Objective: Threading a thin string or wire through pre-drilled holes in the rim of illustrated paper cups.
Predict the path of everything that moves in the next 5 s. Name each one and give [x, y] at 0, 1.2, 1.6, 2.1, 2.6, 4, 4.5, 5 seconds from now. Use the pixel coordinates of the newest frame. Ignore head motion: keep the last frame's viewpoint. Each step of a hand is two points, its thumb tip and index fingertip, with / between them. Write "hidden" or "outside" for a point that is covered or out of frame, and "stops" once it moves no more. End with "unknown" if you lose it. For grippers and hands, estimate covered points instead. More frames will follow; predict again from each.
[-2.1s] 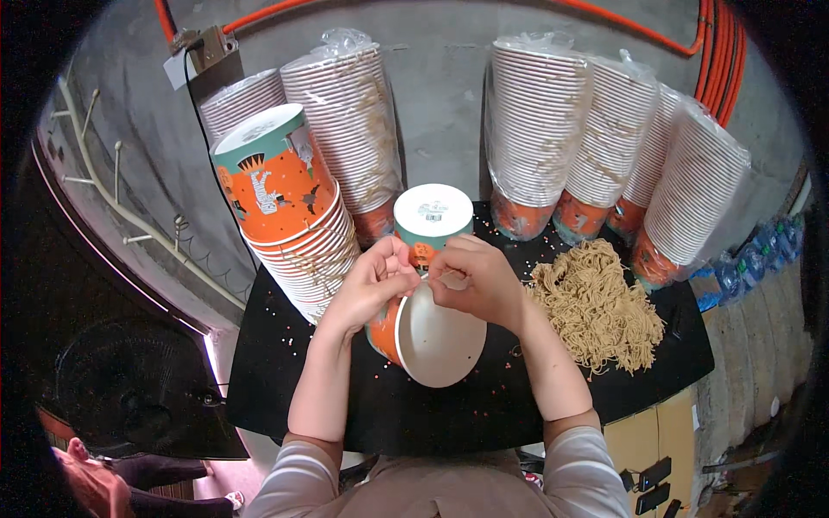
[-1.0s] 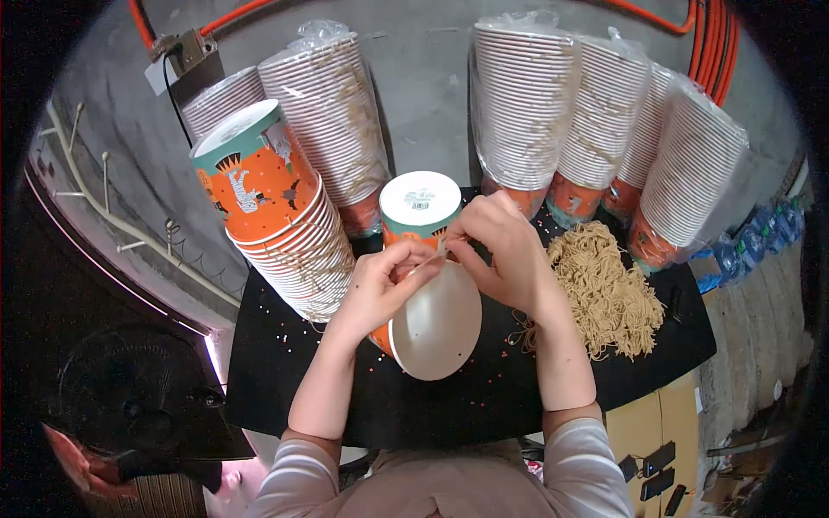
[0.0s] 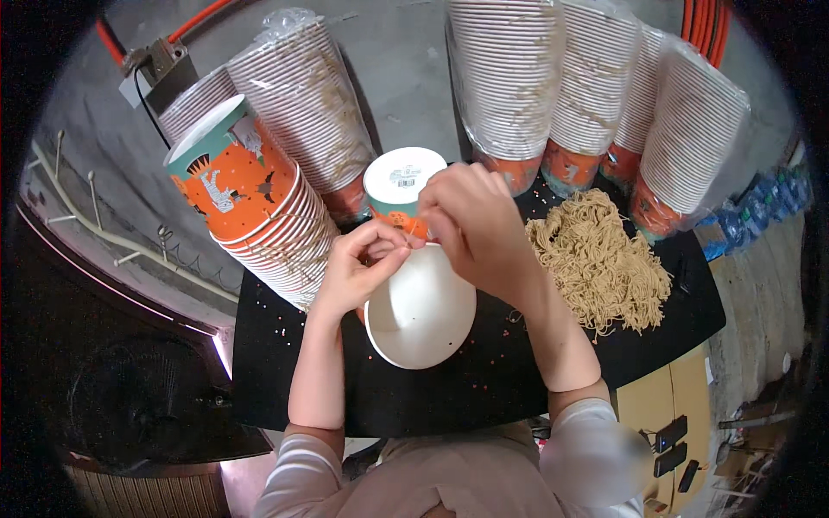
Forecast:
orange illustrated paper cup: [420, 307] [397, 295] [394, 297] [394, 297] [394, 297] [397, 292] [392, 308] [393, 309]
thin tan string: [420, 242] [453, 174] [449, 216] [405, 261] [399, 272] [414, 282] [399, 276] [404, 287]
left hand: [402, 252]/[401, 247] [377, 249]/[371, 232] [444, 293]/[455, 274] [386, 262]/[389, 249] [385, 280]/[387, 274] [401, 337]/[415, 311] [387, 282]/[390, 257] [393, 287]/[395, 260]
right hand: [432, 217]/[432, 210] [514, 162]/[477, 156] [466, 173]/[429, 174] [438, 218]/[434, 184] [417, 266]/[418, 259] [440, 277]/[437, 263] [418, 284]/[420, 268] [415, 282]/[422, 268]

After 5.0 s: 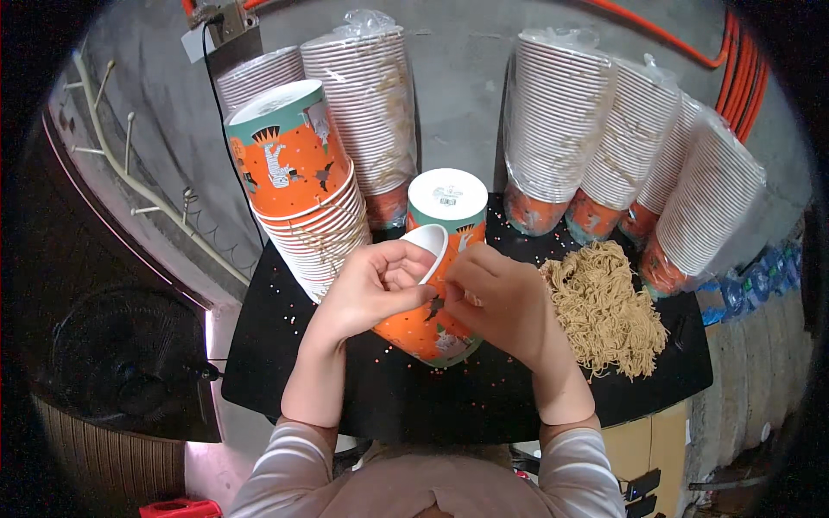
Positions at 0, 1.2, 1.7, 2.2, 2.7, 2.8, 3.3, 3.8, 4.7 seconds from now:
orange illustrated paper cup: [427, 313] [437, 319] [464, 330] [445, 319] [448, 323] [450, 311] [445, 317] [447, 323] [432, 334]
thin tan string: [440, 295] [426, 269] [442, 266] [433, 245] [440, 258] [442, 259] [442, 248] [449, 259] [432, 278]
left hand: [427, 294]/[433, 270] [419, 258]/[418, 244] [449, 282]/[452, 275] [425, 260]/[428, 254] [431, 267]/[432, 262] [434, 264]/[438, 260] [441, 268]/[442, 255] [449, 267]/[453, 248] [431, 280]/[423, 274]
right hand: [451, 293]/[461, 281] [433, 283]/[440, 270] [451, 269]/[450, 259] [470, 277]/[460, 261] [455, 263]/[453, 251] [455, 260]/[457, 248] [454, 253]/[451, 240] [461, 264]/[458, 249] [441, 274]/[444, 268]

